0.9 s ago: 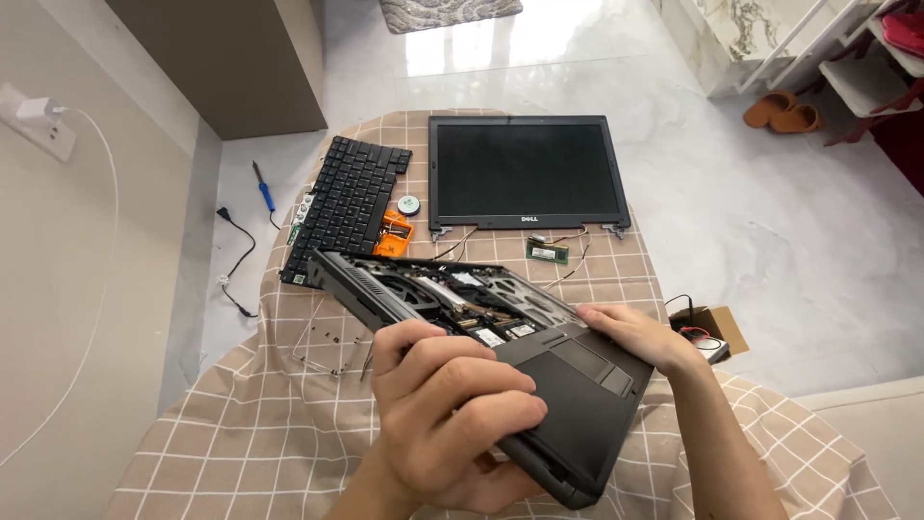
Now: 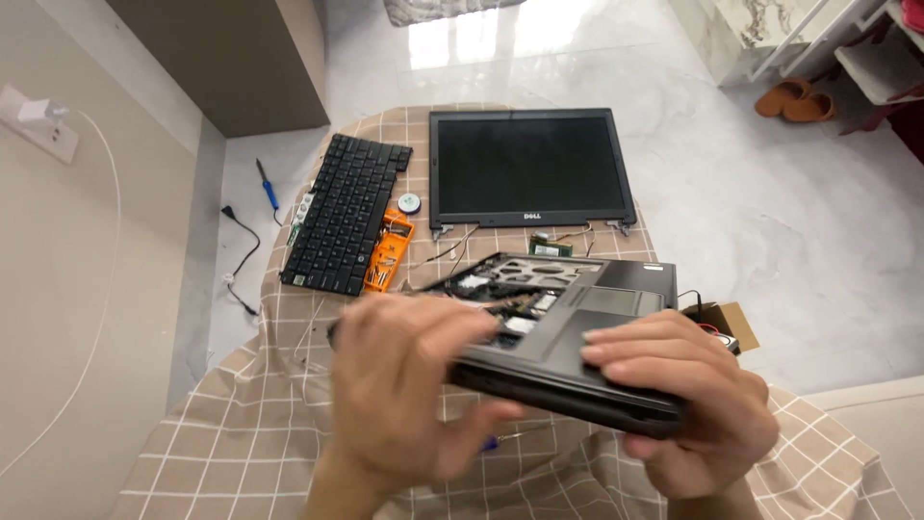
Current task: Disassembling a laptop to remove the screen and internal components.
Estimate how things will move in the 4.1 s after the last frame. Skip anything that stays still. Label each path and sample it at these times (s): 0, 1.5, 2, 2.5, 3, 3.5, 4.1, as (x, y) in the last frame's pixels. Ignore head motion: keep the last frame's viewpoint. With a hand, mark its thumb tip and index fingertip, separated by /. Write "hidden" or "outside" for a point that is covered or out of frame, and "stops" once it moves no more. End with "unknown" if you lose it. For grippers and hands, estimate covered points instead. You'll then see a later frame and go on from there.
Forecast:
dark grey laptop base chassis: (534, 329) (566, 341) (574, 329) (589, 327) (624, 325) (633, 330) (590, 354)
left hand: (517, 399)/(492, 321) (479, 403)/(443, 357) (461, 416)/(446, 351) (490, 415)/(474, 360) (614, 448)/(563, 384) (644, 457)/(585, 393) (441, 375)/(442, 323)
right hand: (618, 440)/(605, 372) (662, 407)/(696, 347) (490, 377)/(494, 338) (525, 377)/(539, 338) (560, 419)/(580, 378) (584, 422)/(604, 386) (741, 285)/(672, 290)

